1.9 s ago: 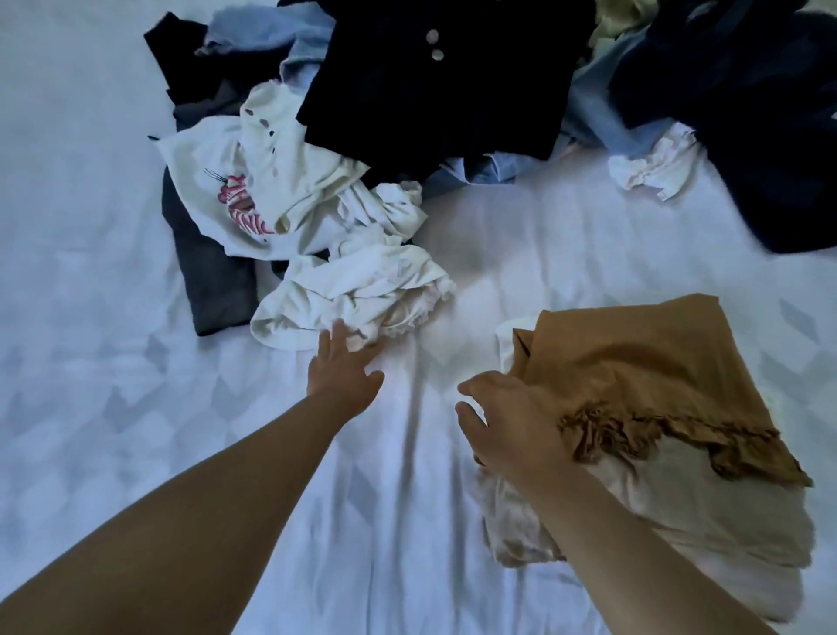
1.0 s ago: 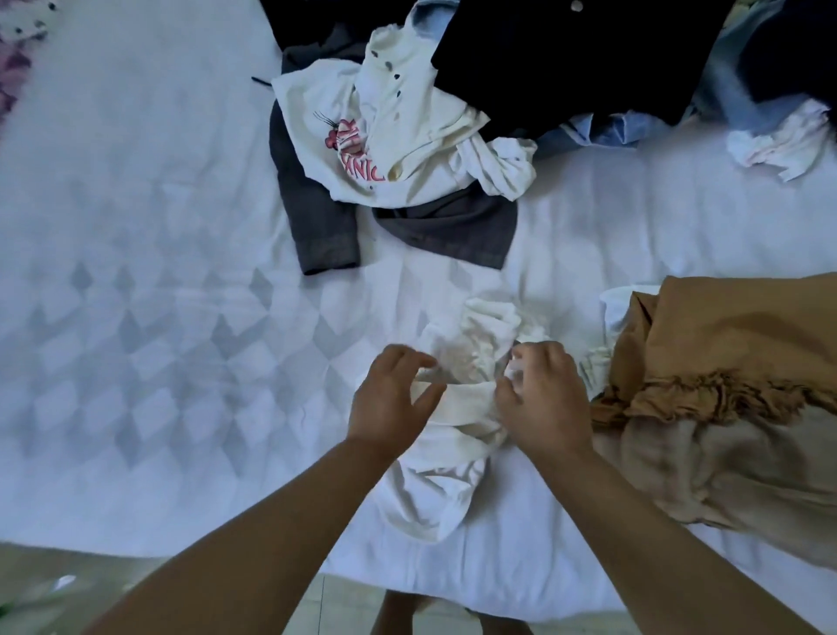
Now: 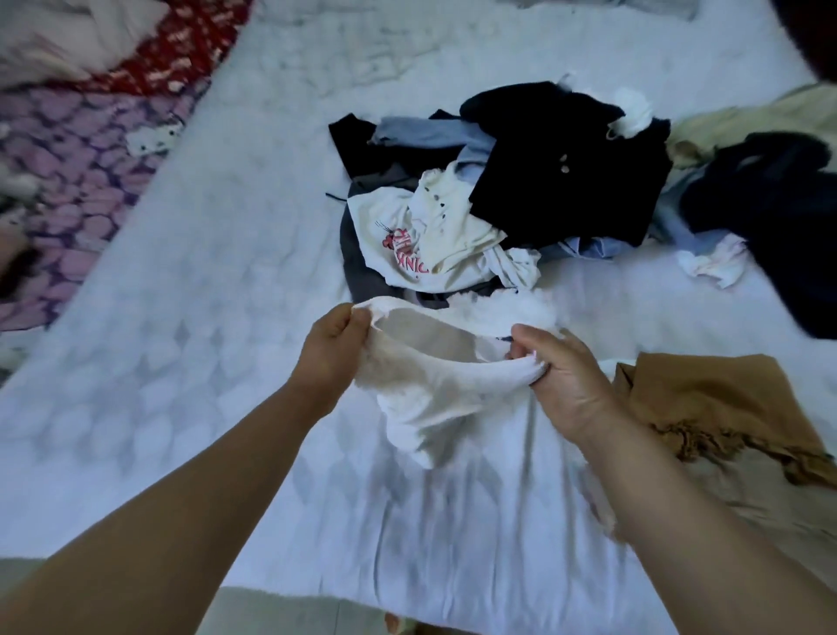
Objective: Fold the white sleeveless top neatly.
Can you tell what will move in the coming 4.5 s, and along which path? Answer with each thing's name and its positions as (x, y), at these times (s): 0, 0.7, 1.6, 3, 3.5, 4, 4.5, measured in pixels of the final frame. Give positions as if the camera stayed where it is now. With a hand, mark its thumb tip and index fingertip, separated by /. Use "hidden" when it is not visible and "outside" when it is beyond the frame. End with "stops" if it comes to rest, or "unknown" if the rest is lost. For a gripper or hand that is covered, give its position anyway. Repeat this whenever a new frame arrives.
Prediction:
white top with frilly sleeves: (442, 380) (409, 394) (463, 363) (452, 391) (449, 443) (443, 411) (447, 410)
left hand: (364, 309)/(373, 332) (228, 265)/(250, 239) (313, 292)/(352, 244) (326, 471)/(369, 465) (376, 487)/(394, 484) (502, 406)/(505, 393) (504, 403)/(505, 395)
right hand: (507, 334)/(512, 330) (502, 351)/(495, 292) (667, 313)/(626, 239) (526, 498)/(534, 497) (497, 492)/(512, 494) (529, 357)/(527, 336) (542, 367)/(552, 363)

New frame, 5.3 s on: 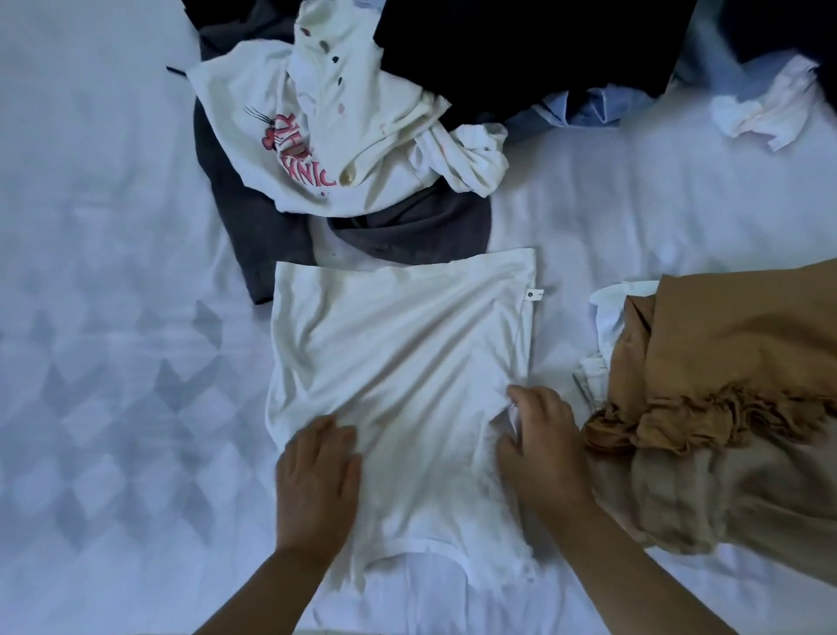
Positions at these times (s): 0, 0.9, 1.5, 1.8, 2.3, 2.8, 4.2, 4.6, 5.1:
white top with frilly sleeves: (412, 412) (407, 407) (405, 440) (409, 431) (406, 368) (411, 344) (345, 338) (392, 415) (667, 360)
left hand: (354, 454)/(349, 432) (362, 545)/(326, 579) (311, 568)/(295, 514) (276, 619)/(307, 548) (288, 346)/(277, 371) (335, 354)/(296, 317) (304, 321)/(306, 352) (327, 381)/(320, 373) (720, 405)/(683, 296)
right hand: (507, 435)/(505, 397) (470, 533)/(491, 545) (502, 617)/(509, 531) (536, 630)/(516, 560) (516, 343)/(531, 351) (471, 339)/(519, 310) (359, 347)/(390, 285) (436, 390)/(413, 358) (793, 392)/(771, 315)

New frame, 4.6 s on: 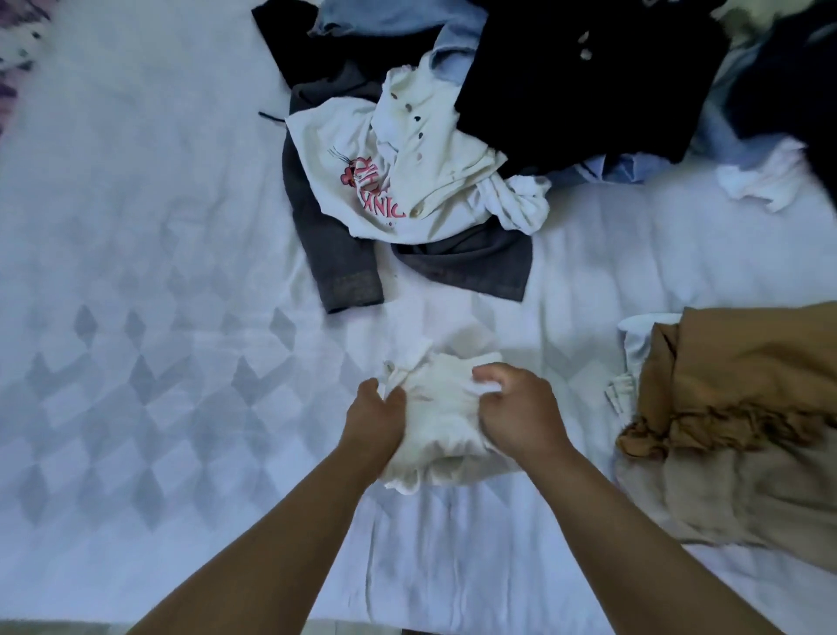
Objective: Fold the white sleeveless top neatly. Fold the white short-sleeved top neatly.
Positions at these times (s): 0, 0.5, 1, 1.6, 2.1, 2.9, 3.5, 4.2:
white top with frilly sleeves: (445, 416) (688, 368) (777, 442) (749, 440) (769, 442) stops
cream sleeveless top with hearts: (432, 144) (432, 144) (432, 144) (432, 144) (432, 144) (421, 142) (447, 264) outside
left hand: (396, 380)/(384, 376) (741, 392)/(709, 313) (824, 478)/(783, 404) (781, 420)/(744, 396) (449, 358)/(440, 346) (342, 333)/(346, 326) (430, 308)/(447, 317) unknown
right hand: (493, 392)/(470, 365) (794, 389)/(774, 332) outside (811, 394)/(780, 396) (515, 307)/(525, 320) (447, 178)/(446, 174) (428, 378)/(429, 388) outside

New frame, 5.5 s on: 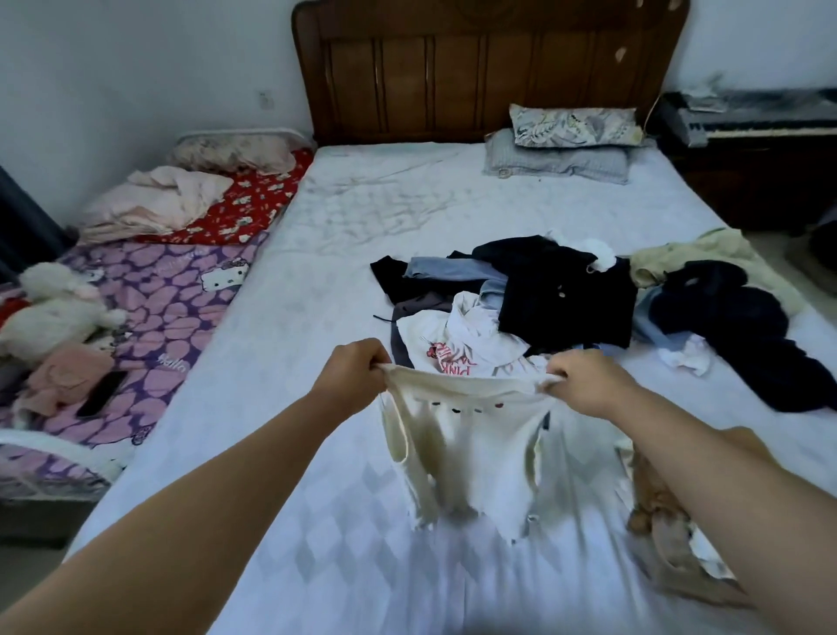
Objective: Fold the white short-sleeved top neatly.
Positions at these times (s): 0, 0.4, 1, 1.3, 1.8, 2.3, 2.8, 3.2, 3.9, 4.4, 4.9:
cream sleeveless top with hearts: (464, 439) (487, 360) (491, 534) (494, 559) (489, 518) (491, 523) (492, 528) (492, 527) (494, 524) (483, 520) (441, 505)
left hand: (367, 372)/(387, 374) (401, 328)/(417, 323) (420, 632)/(428, 633) (437, 629)/(439, 629) (444, 461)/(446, 455) (482, 562)/(483, 568) (466, 588)/(481, 568) (464, 594)/(481, 567) (491, 559)/(484, 535) (477, 551)/(479, 506) (390, 528)/(394, 505)
right hand: (549, 384)/(562, 389) (566, 336)/(561, 332) outside outside (534, 480)/(541, 475) (562, 574)/(554, 563) (557, 574)/(548, 568) (554, 599)/(562, 590) (547, 555)/(577, 550) (527, 536)/(518, 519) (424, 505)/(436, 506)

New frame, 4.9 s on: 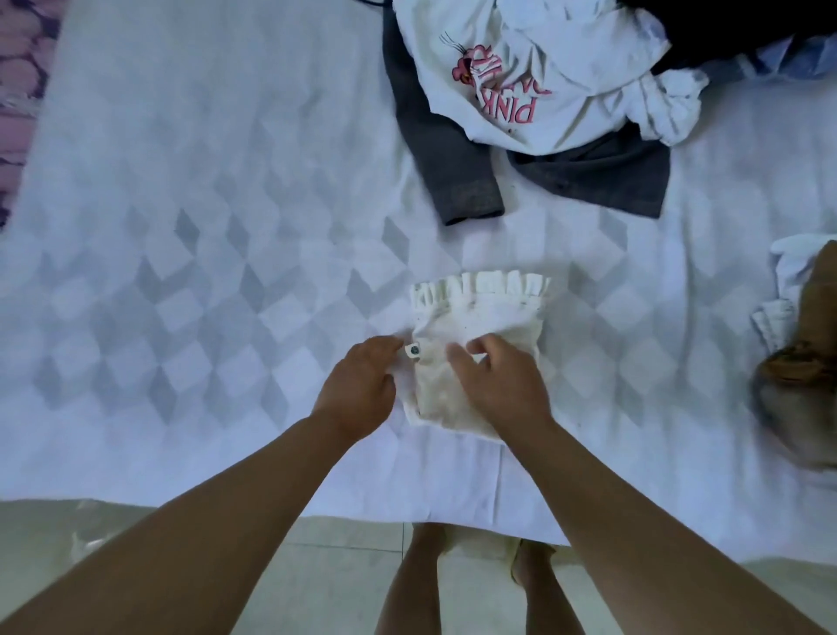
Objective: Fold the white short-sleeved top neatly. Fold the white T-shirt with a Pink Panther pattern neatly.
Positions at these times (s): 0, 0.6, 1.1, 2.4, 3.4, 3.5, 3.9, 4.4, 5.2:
cream sleeveless top with hearts: (476, 347) (479, 364) (572, 431) outside hidden hidden hidden outside outside
white Pink Panther shirt: (543, 76) (543, 76) (543, 76) (543, 76) (543, 76) (543, 76) (539, 47) (556, 207) (554, 326)
left hand: (393, 371)/(399, 336) (433, 387)/(456, 340) (538, 459)/(529, 376) outside (476, 261)/(460, 240) (460, 259)/(450, 237) (460, 256)/(452, 236) (523, 295)/(512, 276) (558, 403)/(553, 337)
right hand: (448, 347)/(466, 342) (518, 391)/(499, 332) (601, 454)/(590, 377) outside (551, 190)/(550, 180) (523, 183)/(520, 175) (507, 151)/(513, 170) (523, 362)/(514, 360) (568, 407)/(563, 348)

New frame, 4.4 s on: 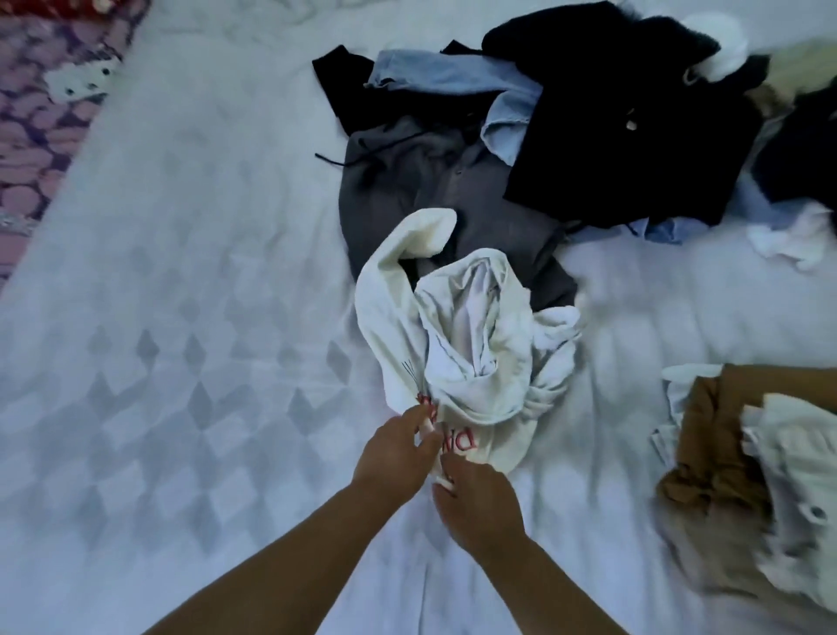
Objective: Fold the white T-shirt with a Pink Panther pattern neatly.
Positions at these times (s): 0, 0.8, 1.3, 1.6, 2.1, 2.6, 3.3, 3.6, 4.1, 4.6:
white Pink Panther shirt: (464, 347) (472, 451) (474, 464) (486, 475) outside outside outside outside outside (389, 619)
left hand: (438, 424)/(433, 402) (475, 525)/(472, 457) (406, 508)/(422, 467) (410, 504)/(408, 501) (425, 597)/outside unknown
right hand: (437, 488)/(432, 484) (484, 530)/(481, 469) (531, 617)/(515, 589) (555, 531)/(560, 556) unknown

